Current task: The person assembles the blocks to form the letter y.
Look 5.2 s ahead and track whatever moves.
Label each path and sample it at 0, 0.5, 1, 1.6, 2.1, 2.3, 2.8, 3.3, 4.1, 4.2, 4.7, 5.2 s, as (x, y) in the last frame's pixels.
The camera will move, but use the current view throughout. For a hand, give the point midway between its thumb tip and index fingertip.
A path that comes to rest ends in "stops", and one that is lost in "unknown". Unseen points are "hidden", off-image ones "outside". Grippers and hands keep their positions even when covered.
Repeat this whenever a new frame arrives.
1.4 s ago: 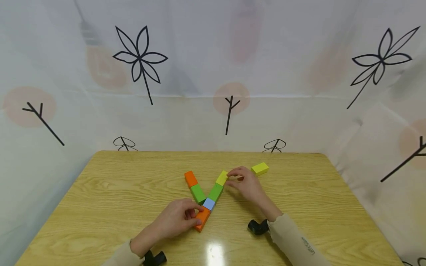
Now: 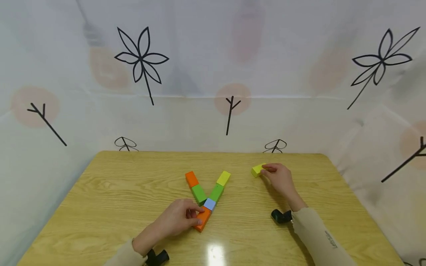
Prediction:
yellow rectangular block: (259, 170) (256, 176) (250, 188) (236, 208) (224, 223) (221, 225) (215, 229) (205, 240) (197, 241) (197, 241) (198, 242) (191, 241)
left hand: (209, 219) (209, 219) (209, 218) (207, 219) (207, 221) (207, 222) (207, 223) (207, 222) (203, 223) (203, 226) (205, 240) (199, 241)
right hand: (268, 169) (265, 177) (259, 189) (244, 205) (232, 219) (230, 221) (227, 227) (217, 236) (214, 229) (217, 222) (218, 209) (215, 213)

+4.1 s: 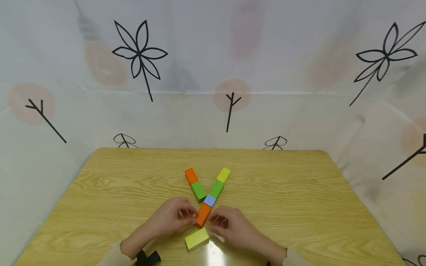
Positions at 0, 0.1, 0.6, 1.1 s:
left hand: (203, 221) (203, 224) (204, 238) (199, 239)
right hand: (214, 227) (217, 220) (218, 207) (214, 211)

